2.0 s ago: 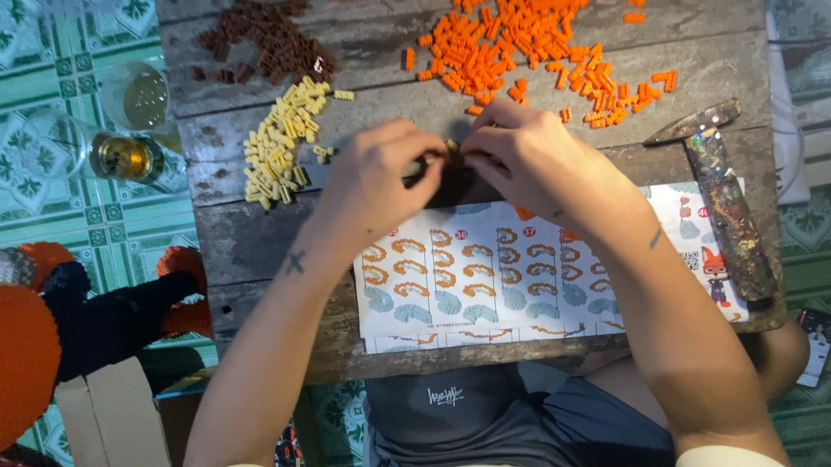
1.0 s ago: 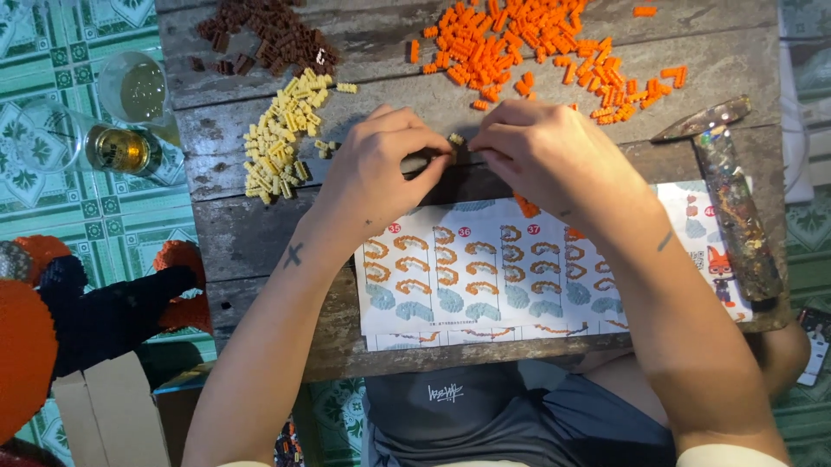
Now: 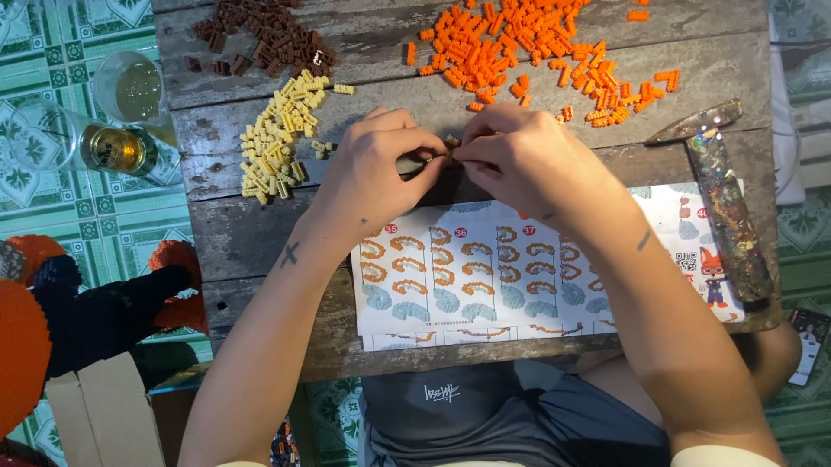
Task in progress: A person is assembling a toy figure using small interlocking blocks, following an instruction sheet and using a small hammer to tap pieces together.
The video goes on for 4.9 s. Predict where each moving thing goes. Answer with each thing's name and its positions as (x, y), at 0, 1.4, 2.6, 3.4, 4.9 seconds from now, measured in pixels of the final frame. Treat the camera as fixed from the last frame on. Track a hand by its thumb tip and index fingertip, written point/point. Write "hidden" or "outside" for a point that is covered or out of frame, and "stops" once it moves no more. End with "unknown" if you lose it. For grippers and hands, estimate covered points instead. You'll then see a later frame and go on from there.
small orange block loop: (523, 208) (523, 208) (523, 208) (523, 208) (499, 213)
small yellow block strip: (441, 156) (443, 149) (445, 150) hidden (543, 222)
left hand: (443, 161)/(445, 151) (437, 155)/(443, 142) (437, 155)/(445, 145) (450, 159)/(451, 132) (488, 271)/(495, 199)
right hand: (472, 163)/(464, 160) (486, 135)/(471, 151) (484, 144)/(470, 152) (474, 140)/(472, 141) (567, 228)/(561, 227)

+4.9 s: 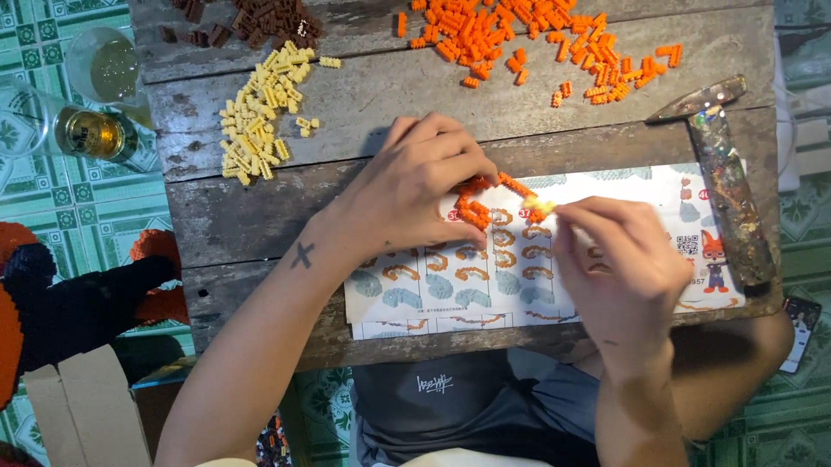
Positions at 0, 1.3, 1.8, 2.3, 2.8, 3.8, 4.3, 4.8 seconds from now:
small yellow block strip: (540, 206) (499, 199) (497, 198) (506, 207) (498, 211) (488, 213) (488, 214) (501, 216)
left hand: (483, 258)/(490, 183) (475, 229)/(484, 200) (476, 218)/(469, 206) (505, 211)/(508, 159) (508, 218)/(521, 195) (505, 220)/(521, 198) (512, 220)/(524, 199) (510, 219)/(527, 194)
right hand: (565, 213)/(559, 210) (519, 202)/(513, 206) (519, 208)/(512, 204) (534, 218)/(539, 191) (525, 224)/(529, 186) (518, 224)/(524, 193) (514, 230)/(526, 196) (517, 225)/(529, 190)

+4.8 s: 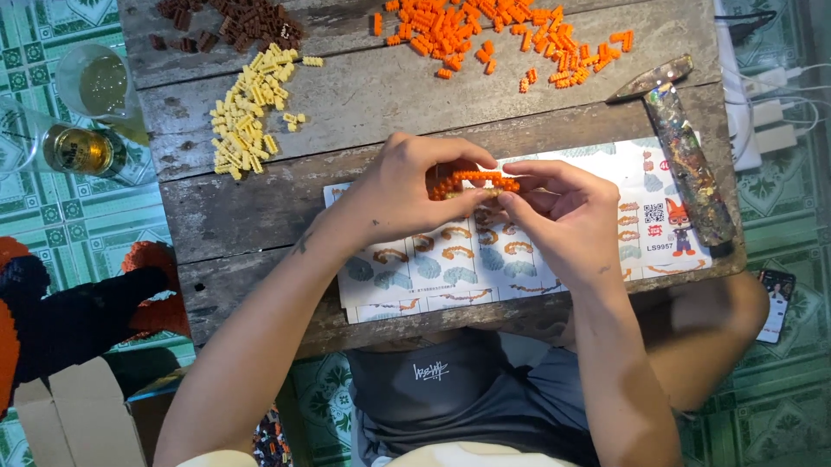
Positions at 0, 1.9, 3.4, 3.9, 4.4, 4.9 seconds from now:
small orange block loop: (475, 183) (531, 143) (544, 193) (536, 186) (477, 172) (472, 176)
small yellow block strip: (478, 193) (528, 146) (551, 195) (542, 187) (484, 174) (479, 179)
right hand: (493, 202)/(502, 168) (562, 173)/(576, 148) (582, 199)/(584, 191) (574, 187)/(584, 184) (514, 185)/(519, 173) (516, 184)/(514, 181)

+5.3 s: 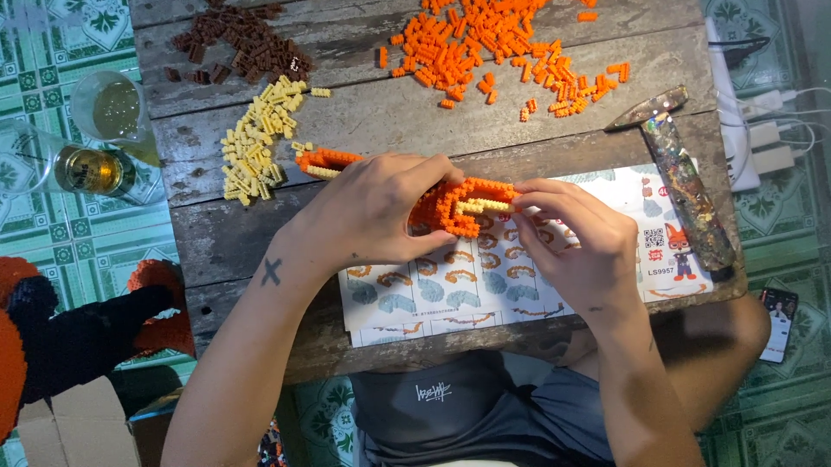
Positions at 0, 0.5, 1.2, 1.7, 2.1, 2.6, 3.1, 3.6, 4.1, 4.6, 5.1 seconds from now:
small hammer with speckled handle: (677, 173) (677, 173) (677, 173) (681, 158) (680, 172) (586, 239) (590, 235) (579, 241) (579, 230) (594, 237) (592, 242)
right hand: (518, 211)/(518, 208) (519, 209)/(517, 205) (679, 246)/(711, 196) (702, 236)/(724, 167) (685, 230)/(699, 182) (617, 293)/(620, 248) (616, 297)/(624, 253) (602, 291)/(606, 254) (603, 288)/(607, 244) (614, 298)/(627, 251) (605, 299)/(617, 257)

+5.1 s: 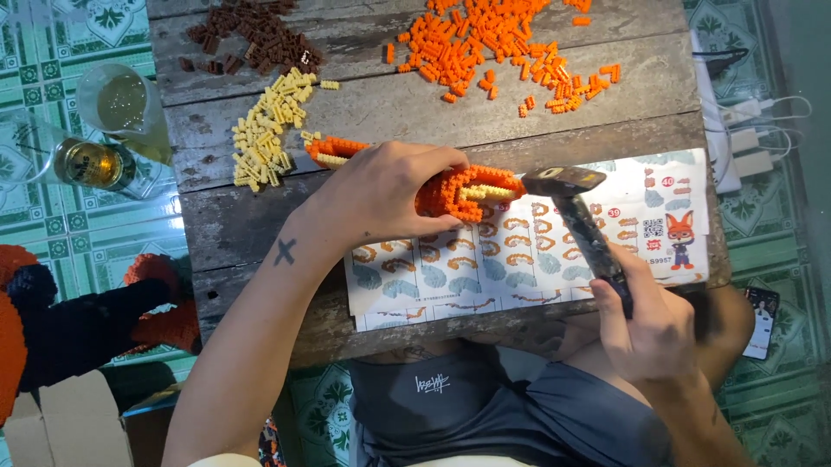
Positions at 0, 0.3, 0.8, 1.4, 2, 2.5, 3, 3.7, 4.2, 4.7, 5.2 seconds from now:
small hammer with speckled handle: (587, 231) (568, 211) (549, 206) (539, 204) (536, 213) (543, 203) (516, 220) (519, 238) (538, 245) (535, 234) (536, 214)
small yellow block strip: (486, 192) (487, 192) (488, 192) (485, 192) (478, 191) (486, 191) (500, 191) (494, 189) (486, 188) (469, 190) (476, 191)
left hand: (456, 226)/(463, 167) (456, 225)/(463, 168) (462, 230)/(465, 173) (457, 229)/(460, 175) (461, 221)/(433, 199) (469, 224)/(448, 198) (463, 229)/(447, 190) (454, 224)/(453, 179) (451, 225)/(456, 170) (454, 227)/(453, 179) (464, 227)/(447, 188)
right hand: (600, 284)/(611, 245) (589, 266)/(600, 214) (574, 259)/(580, 205) (563, 257)/(567, 202) (554, 264)/(558, 214) (564, 256)/(568, 204) (549, 269)/(544, 218) (550, 285)/(548, 238) (566, 291)/(564, 247) (570, 292)/(570, 243) (574, 275)/(568, 225)

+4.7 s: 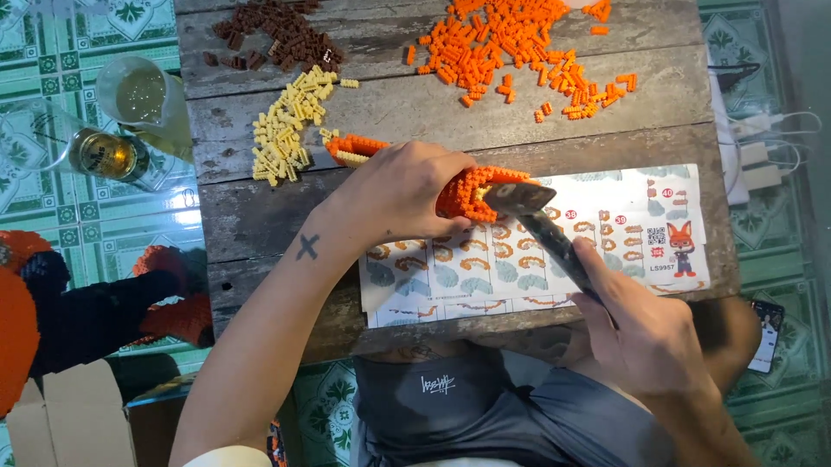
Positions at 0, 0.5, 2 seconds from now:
small hammer with speckled handle: (549, 239) (550, 219) (567, 237)
right hand: (582, 298)/(584, 249) (586, 280)/(582, 230) (595, 295)/(599, 247)

